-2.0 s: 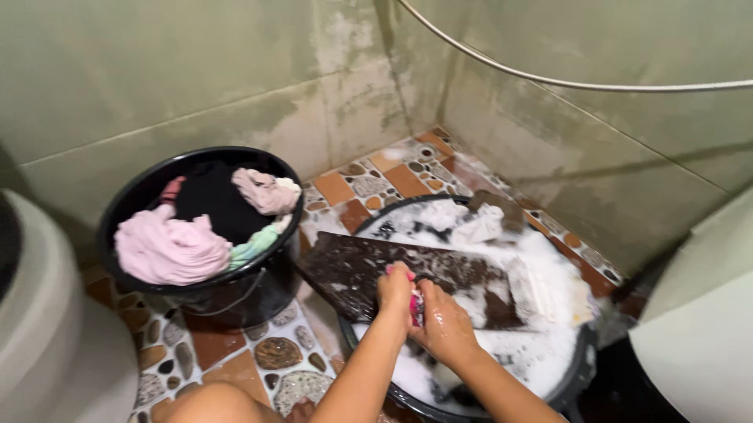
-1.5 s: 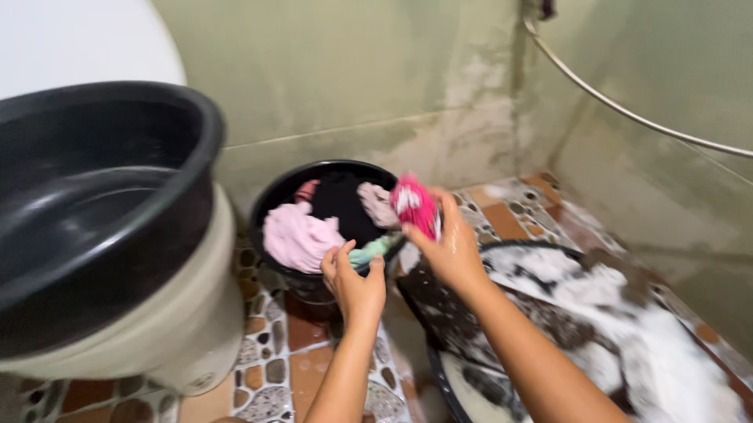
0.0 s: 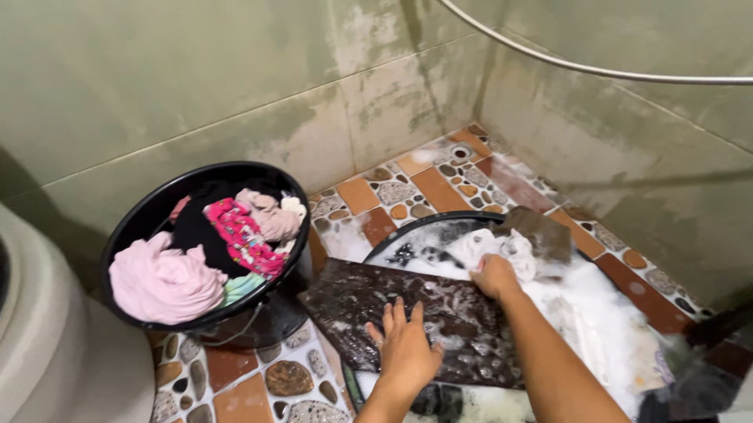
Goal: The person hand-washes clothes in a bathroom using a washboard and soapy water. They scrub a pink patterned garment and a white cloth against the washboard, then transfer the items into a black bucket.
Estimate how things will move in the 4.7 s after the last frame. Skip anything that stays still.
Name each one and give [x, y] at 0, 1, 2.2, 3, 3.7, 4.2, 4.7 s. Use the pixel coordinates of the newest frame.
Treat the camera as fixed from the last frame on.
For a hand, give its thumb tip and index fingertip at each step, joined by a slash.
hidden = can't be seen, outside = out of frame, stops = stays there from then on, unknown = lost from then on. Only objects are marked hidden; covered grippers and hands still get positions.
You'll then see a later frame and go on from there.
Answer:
white sock: [474, 249] [472, 336] [465, 325] [471, 316] [457, 325] stops
white sock: [518, 254] [515, 369] [534, 365] stops
white scrub brush: [573, 329] hidden [561, 304] [421, 325] [500, 289] [495, 296] [505, 292]
left hand: [439, 348]/[415, 304] [459, 336]/[454, 330] [425, 343]/[416, 343] [412, 346]/[407, 344] [419, 348]/[409, 349] stops
right hand: [472, 275]/[482, 271] [530, 322]/[529, 334] [539, 324]/[580, 315] [452, 345]/[464, 311] [496, 319]/[511, 280] [499, 324]/[516, 291] [507, 309]/[520, 272]

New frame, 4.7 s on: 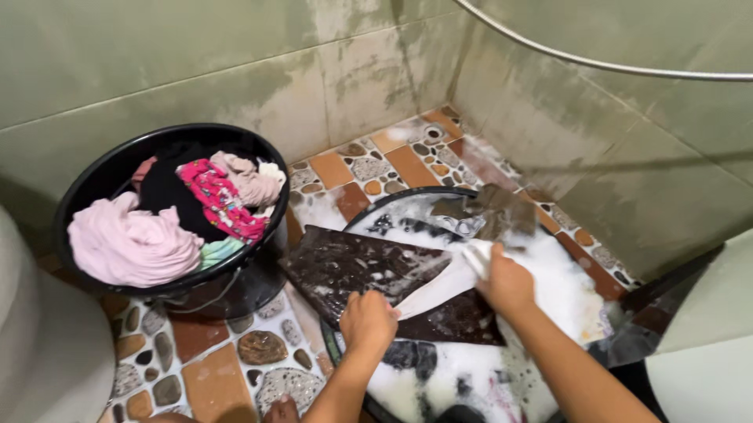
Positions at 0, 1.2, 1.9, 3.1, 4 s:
white sock: [438, 289] [431, 284] [406, 281] [449, 287] [412, 299]
white scrub brush: [475, 260] [506, 251] [530, 282] [393, 286] [437, 262]
left hand: [395, 311]/[386, 311] [393, 310]/[385, 306] [455, 297]/[458, 274] [384, 308]/[377, 303] [387, 310]/[372, 306]
right hand: [476, 276]/[489, 242] [498, 251]/[501, 250] [500, 285]/[531, 291] [405, 308]/[412, 269] [444, 278]/[447, 246]

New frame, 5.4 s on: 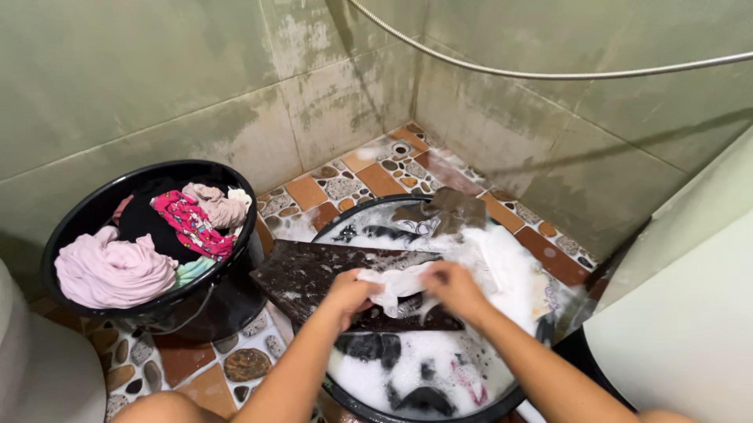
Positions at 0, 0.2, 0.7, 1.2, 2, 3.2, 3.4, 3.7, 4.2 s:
white sock: [397, 284] [405, 273] [395, 267] [399, 270] [406, 279] [413, 270] [420, 264] [415, 259] [405, 289]
white scrub brush: [485, 263] [485, 263] [485, 263] [485, 263] [485, 263] hidden hidden hidden [481, 246]
left hand: [383, 286]/[382, 279] [390, 263]/[392, 275] [380, 253]/[385, 250] [391, 263]/[396, 255] [391, 276]/[388, 264] [399, 263]/[410, 262] [384, 257]/[391, 255] [351, 244]/[359, 249] [371, 284]/[366, 287]
right hand: [422, 279]/[424, 281] [398, 282]/[405, 283] [412, 259]/[418, 263] [412, 249]/[408, 249] [416, 271]/[406, 261] [445, 236]/[440, 244] [470, 228]/[460, 232] [474, 218]/[475, 226] [473, 255]/[496, 252]

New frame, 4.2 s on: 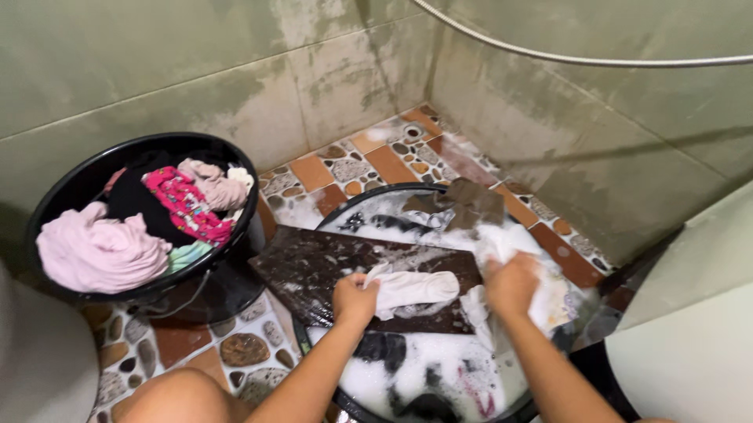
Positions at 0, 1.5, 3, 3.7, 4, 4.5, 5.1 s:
white sock: [412, 289] [426, 268] [391, 300] [404, 284] [386, 297] [392, 293] [386, 302]
white scrub brush: [497, 249] [368, 281] [373, 275] [441, 250] [380, 264] [405, 259] [383, 273]
left hand: [377, 280]/[371, 283] [372, 304]/[366, 298] [375, 301]/[370, 295] stops
right hand: [488, 258]/[512, 256] [393, 297]/[382, 268] [403, 291]/[399, 268] [449, 266]/[446, 231] [405, 289]/[399, 258] [420, 284]/[426, 245] [411, 293]/[409, 254]

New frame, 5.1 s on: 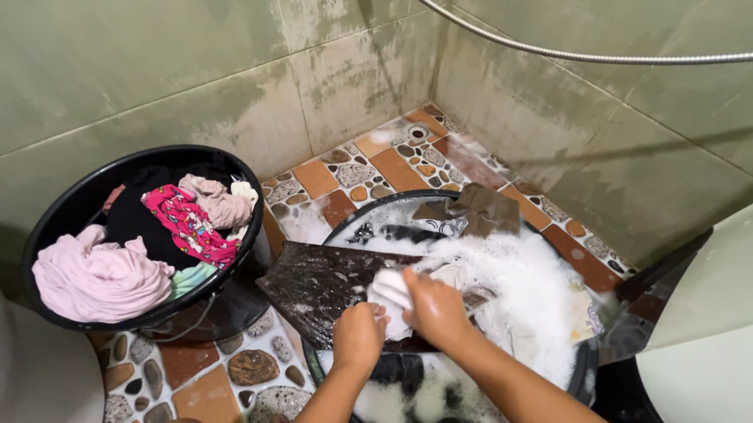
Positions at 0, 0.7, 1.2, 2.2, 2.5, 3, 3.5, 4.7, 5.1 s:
white sock: [397, 320] [395, 308] [418, 303] [422, 303] [441, 287] [444, 284] [443, 283] [414, 303] [400, 312]
white scrub brush: [393, 289] [434, 283] [467, 262] [475, 258] [386, 296] [378, 297] [381, 297] [456, 265] [422, 289]
left hand: [386, 320]/[381, 313] [378, 317]/[371, 308] [370, 323]/[372, 321] stops
right hand: [422, 308]/[419, 267] [430, 300]/[456, 276] [465, 272]/[486, 251] [484, 277]/[485, 239] [406, 318]/[410, 274] [407, 317]/[408, 274] [407, 321]/[414, 277] [470, 281]/[463, 246] [445, 304]/[431, 274]

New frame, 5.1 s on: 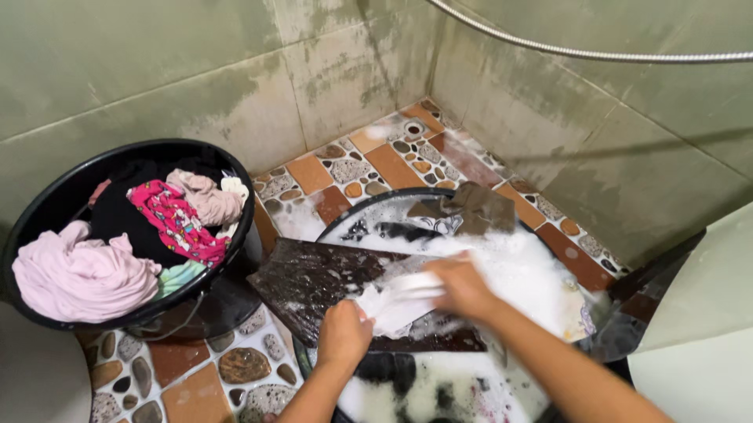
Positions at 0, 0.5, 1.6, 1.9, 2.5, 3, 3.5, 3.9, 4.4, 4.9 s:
white sock: [394, 310] [390, 314] [396, 300] [420, 305] [413, 314] [397, 318] [417, 322] [417, 306] [377, 324] [412, 323]
white scrub brush: [415, 287] [397, 293] [525, 304] stops
left hand: [369, 321]/[360, 319] [372, 321]/[363, 320] [393, 289]/[396, 273] [394, 272]/[403, 257] [400, 285]/[411, 283] [396, 291]/[414, 294] [385, 297]/[408, 302] [386, 288]/[401, 284] [383, 282]/[393, 304] [395, 293]/[408, 304]
right hand: [440, 302]/[426, 272] [422, 308]/[408, 278] [436, 275]/[425, 273] [442, 274]/[432, 279] [424, 284]/[421, 277] [385, 278]/[395, 304] [357, 317]/[363, 321] [458, 275]/[469, 298] [390, 299]/[374, 318] [351, 298]/[363, 330]

